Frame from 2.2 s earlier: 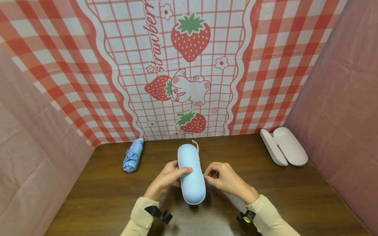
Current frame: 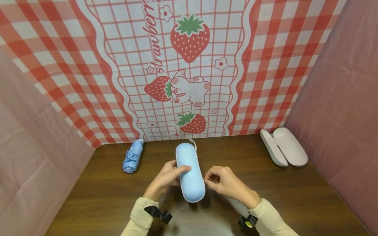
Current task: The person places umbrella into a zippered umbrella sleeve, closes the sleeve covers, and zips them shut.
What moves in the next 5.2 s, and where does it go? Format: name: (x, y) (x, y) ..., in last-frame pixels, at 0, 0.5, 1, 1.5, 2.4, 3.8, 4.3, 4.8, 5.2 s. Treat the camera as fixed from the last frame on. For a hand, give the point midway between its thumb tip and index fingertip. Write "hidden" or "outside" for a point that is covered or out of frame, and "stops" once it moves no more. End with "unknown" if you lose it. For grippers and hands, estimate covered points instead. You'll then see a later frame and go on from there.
light blue zippered umbrella case: (190, 172) (190, 170) (190, 170) (190, 169) (188, 166) (185, 164) stops
left hand: (192, 164) (192, 163) (191, 162) (191, 161) (189, 158) (186, 157) stops

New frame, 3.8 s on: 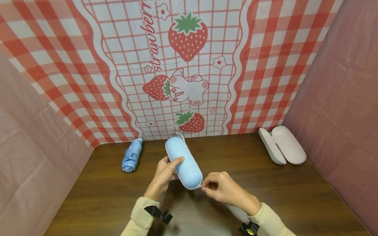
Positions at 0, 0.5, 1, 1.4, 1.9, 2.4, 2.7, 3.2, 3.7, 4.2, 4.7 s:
light blue zippered umbrella case: (184, 163) (183, 162) (182, 161) (183, 160) (187, 161) (197, 166) (199, 183) (198, 194) (197, 197) stops
left hand: (185, 156) (184, 155) (182, 154) (183, 155) (188, 156) (174, 152) (178, 155) (203, 175) (204, 182) stops
right hand: (206, 188) (203, 189) (202, 188) (209, 167) (205, 167) (217, 161) (217, 164) (210, 166) (206, 166) (207, 159) (207, 160)

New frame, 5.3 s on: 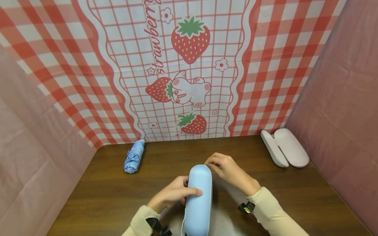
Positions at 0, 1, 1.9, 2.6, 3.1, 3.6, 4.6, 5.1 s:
light blue zippered umbrella case: (198, 201) (198, 195) (197, 194) (197, 191) (196, 190) (195, 189) (195, 189) (194, 186)
left hand: (204, 187) (201, 180) (200, 179) (197, 174) (196, 172) stops
right hand: (210, 164) (210, 169) (210, 169) (209, 170) (209, 170) (210, 172) stops

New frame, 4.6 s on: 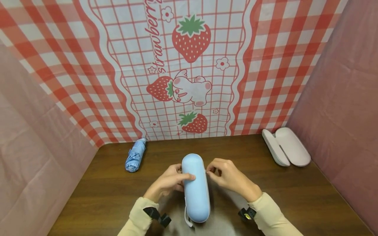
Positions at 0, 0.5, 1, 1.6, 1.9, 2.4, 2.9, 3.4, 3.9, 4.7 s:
light blue zippered umbrella case: (196, 187) (195, 185) (195, 185) (194, 184) (193, 183) (192, 181) (190, 180) (189, 178) (187, 175) (185, 171)
left hand: (196, 172) (196, 169) (196, 169) (194, 168) (194, 167) (192, 165) (191, 164) (189, 164) (186, 162) (183, 159)
right hand: (211, 171) (211, 173) (211, 175) (210, 180) (210, 181) (210, 184) (210, 188) (210, 190) stops

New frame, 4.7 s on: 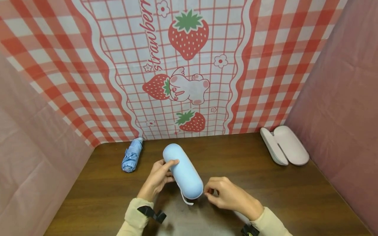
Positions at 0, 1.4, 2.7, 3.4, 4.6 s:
light blue zippered umbrella case: (183, 171) (181, 169) (198, 168) (198, 194) (197, 201)
left hand: (180, 159) (177, 158) (181, 161) (202, 180) (206, 190)
right hand: (209, 193) (208, 184) (216, 167) (215, 174) (212, 166)

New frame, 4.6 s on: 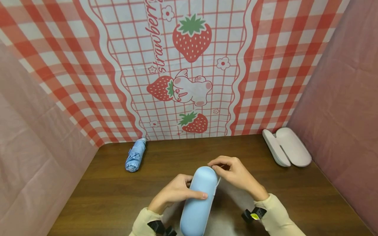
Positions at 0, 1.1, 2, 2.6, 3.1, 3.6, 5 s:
left hand: (208, 190) (207, 192) (207, 194) (205, 192) (204, 192) (203, 189) (199, 184)

